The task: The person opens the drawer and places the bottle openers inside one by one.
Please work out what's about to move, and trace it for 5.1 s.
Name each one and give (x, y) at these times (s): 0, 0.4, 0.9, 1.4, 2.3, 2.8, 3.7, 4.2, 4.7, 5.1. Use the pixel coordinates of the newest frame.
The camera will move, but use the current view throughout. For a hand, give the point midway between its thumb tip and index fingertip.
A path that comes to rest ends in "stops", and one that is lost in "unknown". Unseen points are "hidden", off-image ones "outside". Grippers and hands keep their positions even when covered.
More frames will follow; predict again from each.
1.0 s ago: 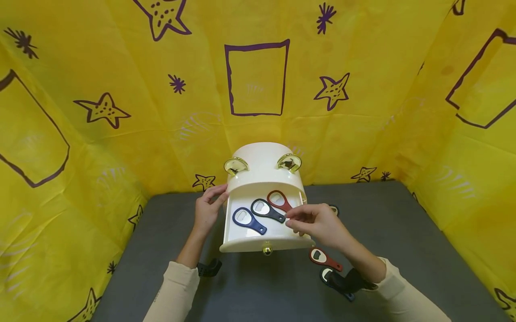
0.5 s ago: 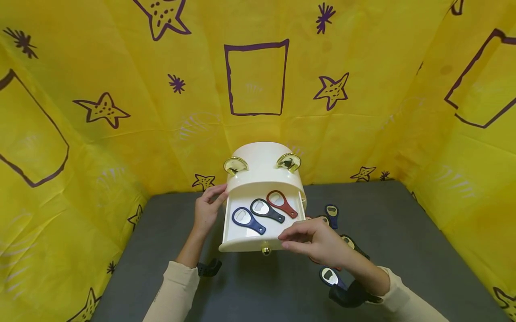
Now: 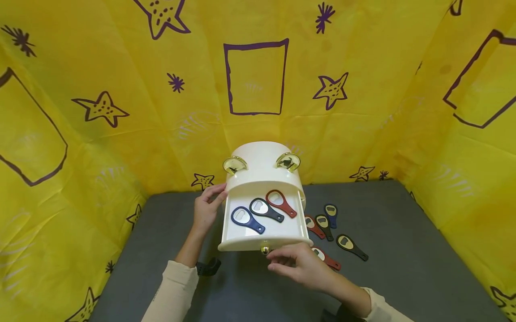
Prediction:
cream drawer with arched front and gold knob: (264, 226) (264, 226) (265, 216) (264, 203) (263, 194) stops
rectangular cream drawer with gold knob: hidden hidden hidden (260, 216) (260, 216) (263, 211) (264, 223) (265, 231) stops
right hand: (265, 268) (261, 261) (261, 240) (259, 218) (260, 212) (260, 219) (261, 243) (262, 260) (261, 264) (265, 267)

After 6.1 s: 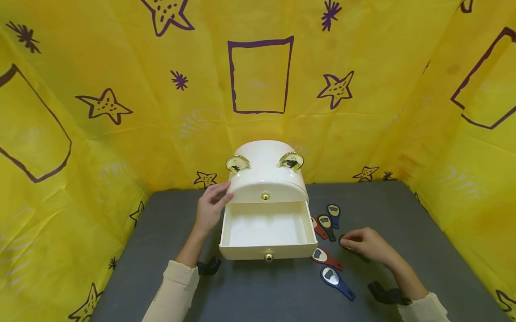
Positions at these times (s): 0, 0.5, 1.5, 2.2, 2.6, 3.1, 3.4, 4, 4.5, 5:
black bottle opener: (343, 241) (343, 241) (352, 246) (353, 245) (351, 237) (350, 222) (344, 211) (321, 191) (294, 192) (263, 210)
right hand: (339, 246) (359, 250) (356, 254) (356, 252) (355, 244) (351, 226) (345, 214) (322, 196) (296, 197) (265, 216)

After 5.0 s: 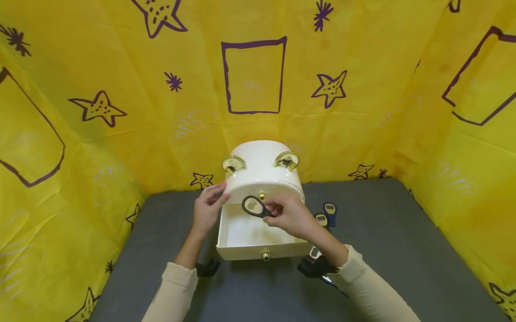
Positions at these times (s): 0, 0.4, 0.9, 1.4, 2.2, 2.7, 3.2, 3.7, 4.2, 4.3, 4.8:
black bottle opener: (259, 209) (249, 219) (245, 228) (241, 232) stops
right hand: (261, 215) (250, 225) (249, 234) (244, 225) (314, 198) (327, 209) (333, 220) stops

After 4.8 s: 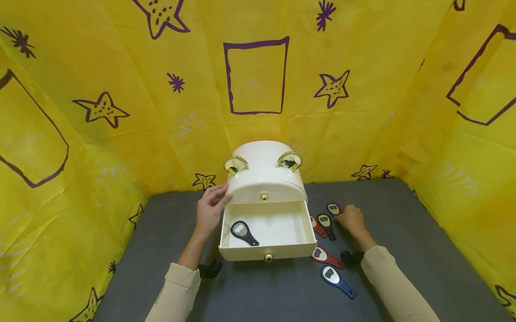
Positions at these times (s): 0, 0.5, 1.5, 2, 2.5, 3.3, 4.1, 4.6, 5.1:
blue bottle opener: (335, 211) (337, 212) (334, 191) (326, 178) (318, 176) (299, 185) (274, 209) (265, 221) (264, 222)
right hand: (339, 222) (338, 218) (336, 196) (328, 183) (320, 182) (301, 193) (276, 218) (268, 228) (265, 229)

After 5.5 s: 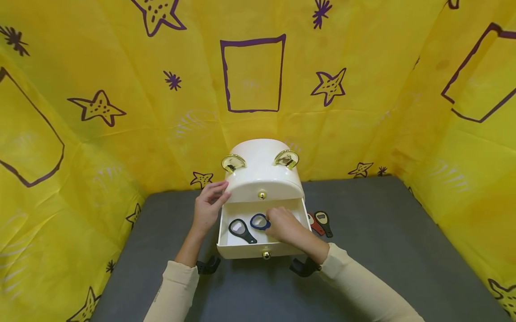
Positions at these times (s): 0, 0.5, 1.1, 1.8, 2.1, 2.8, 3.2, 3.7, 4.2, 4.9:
right hand: (266, 231) (264, 216) (297, 210) (321, 223) (323, 237) (330, 261) (329, 262) (326, 261) (324, 259) (330, 255)

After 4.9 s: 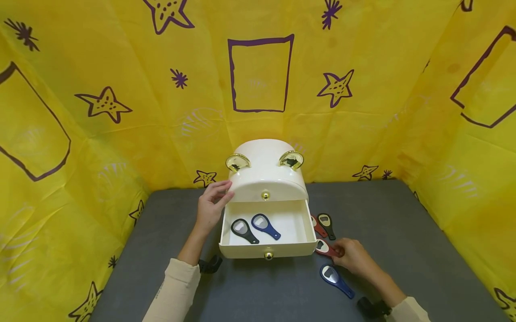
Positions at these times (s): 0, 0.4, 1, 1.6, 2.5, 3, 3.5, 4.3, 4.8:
red bottle opener: (327, 250) (339, 230) (338, 216) (330, 207) (299, 210) (288, 214) (285, 218) (285, 224) (285, 224)
right hand: (333, 257) (346, 240) (344, 226) (336, 217) (307, 218) (297, 222) (290, 224) (287, 218) (287, 221)

